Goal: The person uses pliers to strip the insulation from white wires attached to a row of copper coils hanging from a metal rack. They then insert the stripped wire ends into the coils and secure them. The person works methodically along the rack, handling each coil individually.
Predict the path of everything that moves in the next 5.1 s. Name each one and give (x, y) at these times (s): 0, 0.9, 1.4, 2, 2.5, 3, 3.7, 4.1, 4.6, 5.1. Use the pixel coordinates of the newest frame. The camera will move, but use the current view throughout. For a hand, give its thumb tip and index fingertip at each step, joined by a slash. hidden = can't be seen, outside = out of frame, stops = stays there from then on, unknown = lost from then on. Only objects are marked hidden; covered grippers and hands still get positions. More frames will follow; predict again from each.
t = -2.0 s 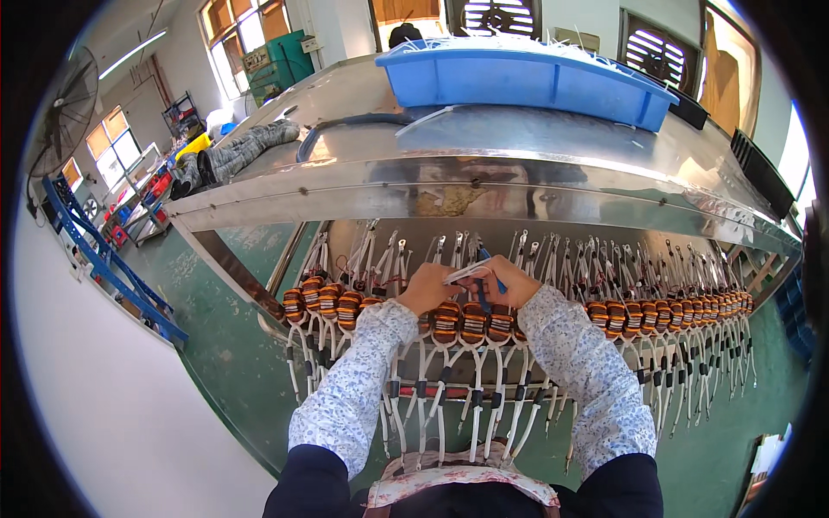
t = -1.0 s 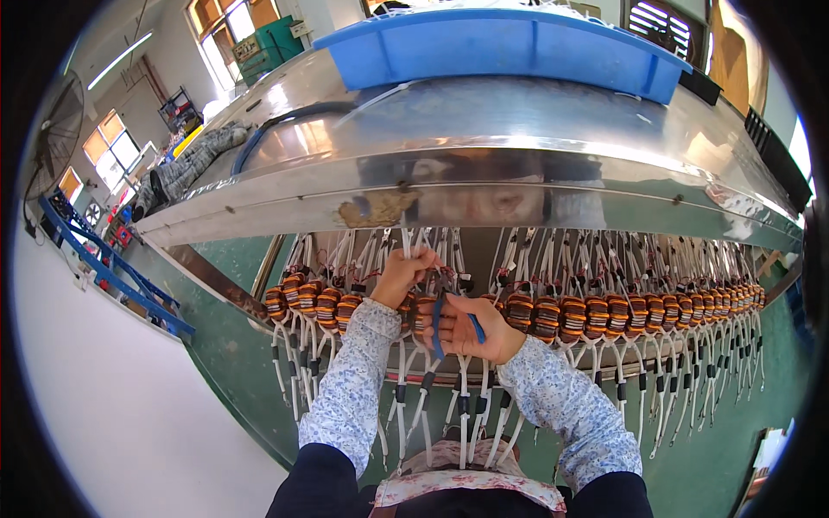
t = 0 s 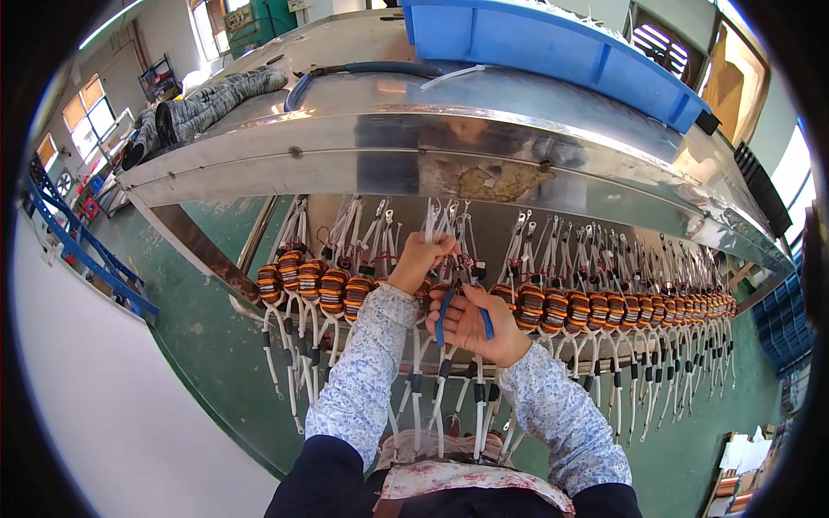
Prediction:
blue-handled pliers: (460, 303) (466, 318) (522, 324) (512, 335) (490, 304) (485, 293) (512, 327) (533, 336) (538, 340) (520, 319)
bunch of white cable tie offcuts: (434, 227) (411, 219) (478, 277) (476, 247) (459, 229) (467, 228) (455, 224) (531, 282) (529, 281) (514, 241)
left hand: (452, 239)/(454, 252) (432, 229)/(426, 237) (465, 276)/(469, 274) (476, 268)/(470, 268) (473, 244)/(470, 254) (480, 243)/(478, 252) (478, 230)/(474, 245) (515, 283)/(513, 274) (506, 278)/(510, 274) (517, 261)/(514, 261)
right hand: (467, 283)/(440, 293) (459, 301)/(448, 311) (519, 313)/(506, 319) (509, 330)/(490, 340) (493, 287)/(469, 306) (487, 276)/(467, 301) (517, 328)/(492, 328) (534, 333)/(509, 338) (537, 337)/(515, 341) (525, 318)/(502, 325)

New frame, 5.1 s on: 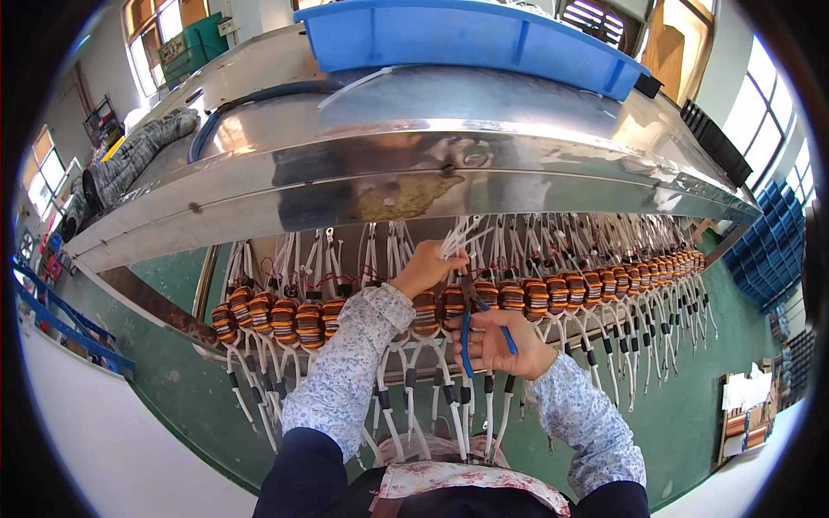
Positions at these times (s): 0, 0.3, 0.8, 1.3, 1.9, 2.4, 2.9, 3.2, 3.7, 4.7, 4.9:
blue-handled pliers: (475, 317) (475, 308) (465, 298) (459, 300) (465, 307) (514, 324) (540, 325) (543, 337) (522, 336) (506, 301) (504, 297)
bunch of white cable tie offcuts: (457, 238) (444, 232) (448, 235) (438, 229) (436, 232) (428, 220) (499, 281) (485, 262) (491, 257) (478, 234) (471, 225)
left hand: (464, 258)/(461, 259) (458, 246)/(457, 253) (461, 249)/(458, 254) (454, 245)/(452, 250) (453, 245)/(452, 251) (451, 205)/(456, 223) (475, 273)/(476, 273) (468, 269)/(471, 264) (475, 270)/(477, 265) (471, 248)/(464, 251) (469, 243)/(464, 252)
right hand: (480, 316)/(458, 326) (481, 296)/(455, 309) (471, 283)/(448, 297) (465, 285)/(443, 298) (460, 289)/(440, 298) (513, 314)/(492, 327) (540, 317)/(521, 329) (543, 328)/(525, 340) (521, 326)/(504, 341) (508, 288)/(487, 304) (507, 285)/(485, 302)

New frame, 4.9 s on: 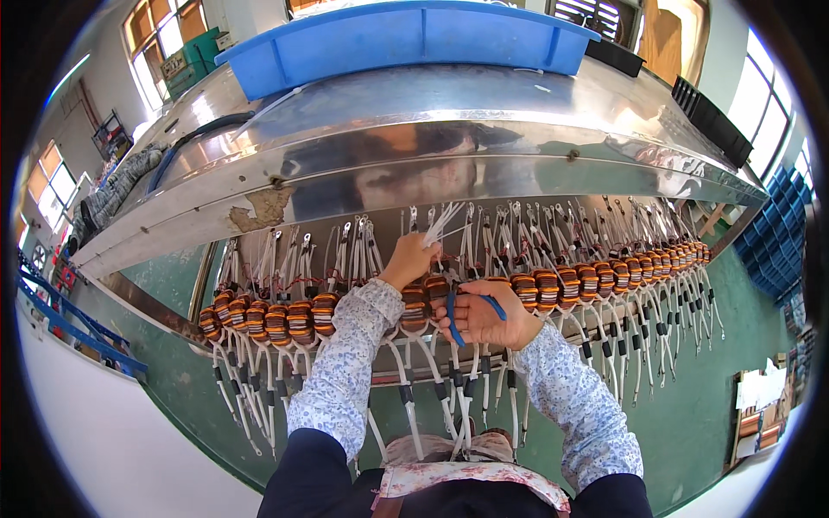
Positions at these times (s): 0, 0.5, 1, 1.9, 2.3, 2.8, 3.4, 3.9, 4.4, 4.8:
blue-handled pliers: (464, 298) (451, 292) (461, 305) (497, 294) (488, 295) (501, 310) (555, 324) (571, 354) (585, 366) (611, 383)
bunch of white cable tie offcuts: (440, 225) (441, 227) (430, 228) (470, 233) (473, 245) (475, 241) (494, 285) (495, 284) (601, 91) hidden
left hand: (438, 243)/(435, 253) (443, 244)/(438, 254) (439, 235)/(438, 250) (471, 250)/(465, 251) (470, 255)/(460, 261) (472, 254)/(468, 257) (467, 277)/(480, 277) (468, 275)/(481, 271) (617, 88)/(604, 81) outside
right hand: (466, 285)/(444, 302) (457, 278)/(434, 292) (456, 290)/(443, 299) (505, 280)/(478, 295) (491, 282)/(472, 296) (496, 294)/(486, 303) (557, 313)/(546, 322) (578, 341)/(563, 346) (591, 349)/(583, 355) (624, 369)/(612, 372)

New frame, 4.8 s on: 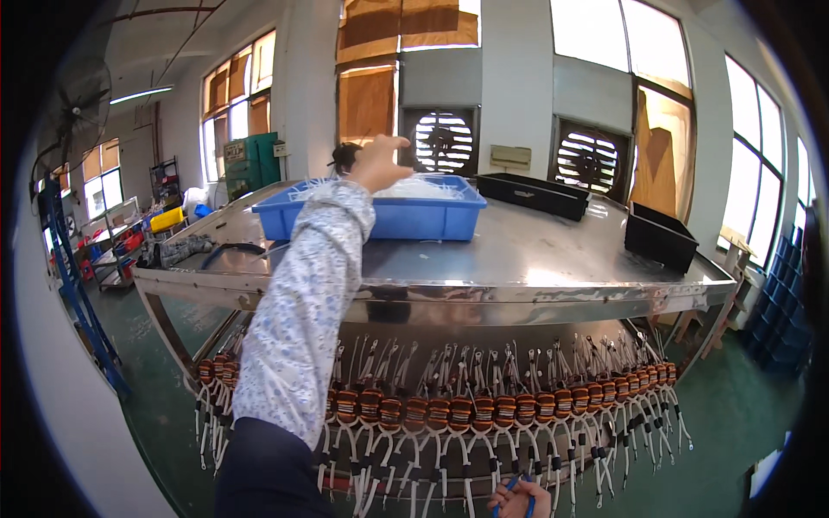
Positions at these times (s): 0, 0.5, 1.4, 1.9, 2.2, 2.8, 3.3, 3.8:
blue-handled pliers: (513, 493) (527, 487) (503, 482) (519, 484) (523, 474) (456, 422) (433, 408) (432, 410)
single white cable tie strip: (276, 249) (299, 210) (351, 137) hidden hidden hidden hidden hidden
left hand: (411, 171)/(409, 142) (292, 239)/(280, 236) (334, 146)/(332, 133) (440, 399)/(450, 397) (421, 391)/(427, 392) (422, 374)/(421, 377) stops
right hand: (528, 482)/(515, 483) (541, 478)/(529, 478) (510, 474)/(494, 475) (524, 485)/(502, 484) (528, 474)/(501, 479) (457, 416)/(438, 429) (436, 395)/(418, 409) (432, 396)/(418, 405)

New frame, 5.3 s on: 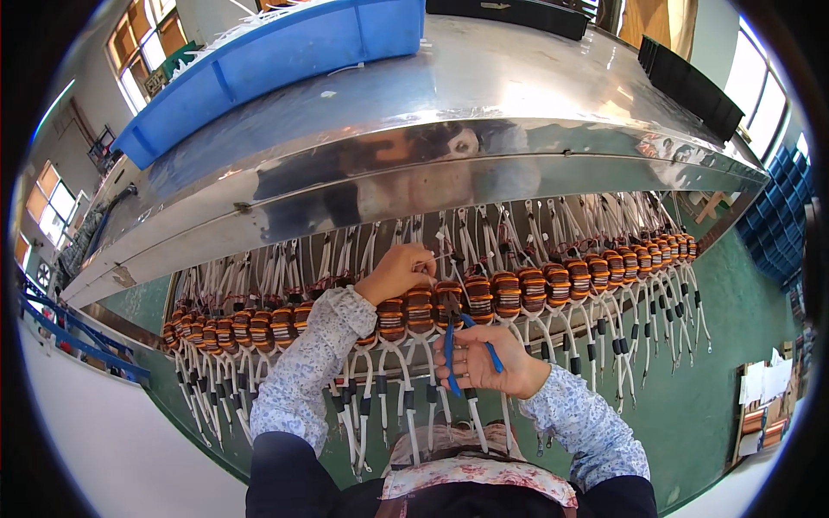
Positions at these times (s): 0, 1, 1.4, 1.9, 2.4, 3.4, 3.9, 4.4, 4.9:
blue-handled pliers: (461, 337) (442, 300) (441, 301) (447, 313) (477, 331) (461, 290) (471, 312) (541, 326) (573, 333)
small bunch of white cable tie offcuts: (425, 268) (421, 247) (419, 241) (395, 238) (455, 265) (449, 230) (427, 235) (498, 263) (474, 254)
left hand: (433, 279)/(426, 273) (425, 242)/(425, 255) (427, 241)/(423, 256) (394, 226)/(402, 232) (456, 265)/(460, 261) (455, 241)/(450, 255) (426, 214)/(435, 232) (482, 269)/(486, 265) (464, 271)/(464, 269)
right hand: (460, 332)/(441, 347) (444, 287)/(423, 306) (440, 290)/(421, 309) (443, 300)/(432, 315) (481, 326)/(463, 343) (461, 272)/(442, 290) (472, 299)/(459, 315) (540, 309)/(523, 336) (570, 327)/(557, 350)

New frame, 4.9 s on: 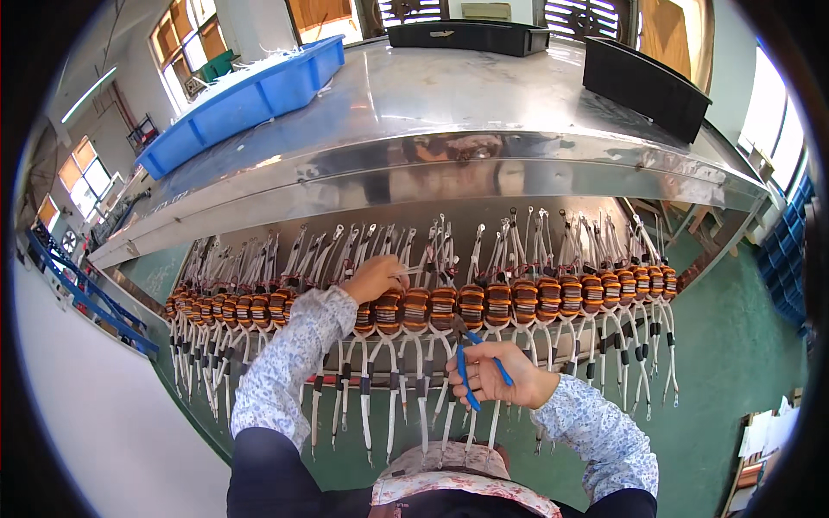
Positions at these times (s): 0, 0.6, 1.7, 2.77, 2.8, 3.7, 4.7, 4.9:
blue-handled pliers: (471, 355) (433, 330) (430, 336) (403, 306) (403, 304) (410, 305) (438, 332) (454, 339)
small bunch of white cable tie offcuts: (411, 271) (414, 278) (416, 274) (405, 247) (404, 246) (403, 248) (402, 231) (459, 263)
left hand: (399, 284)/(400, 283) (403, 286)/(406, 282) (407, 282)/(406, 279) (407, 263)/(407, 269) (407, 263)/(407, 269) (406, 261)/(407, 267) (412, 235)/(414, 252) (449, 282)/(450, 277)
right hand: (467, 348)/(451, 368) (427, 324)/(416, 345) (426, 326)/(410, 345) (409, 291)/(385, 309) (410, 291)/(386, 308) (415, 290)/(392, 307) (436, 322)/(424, 341) (453, 328)/(438, 345)

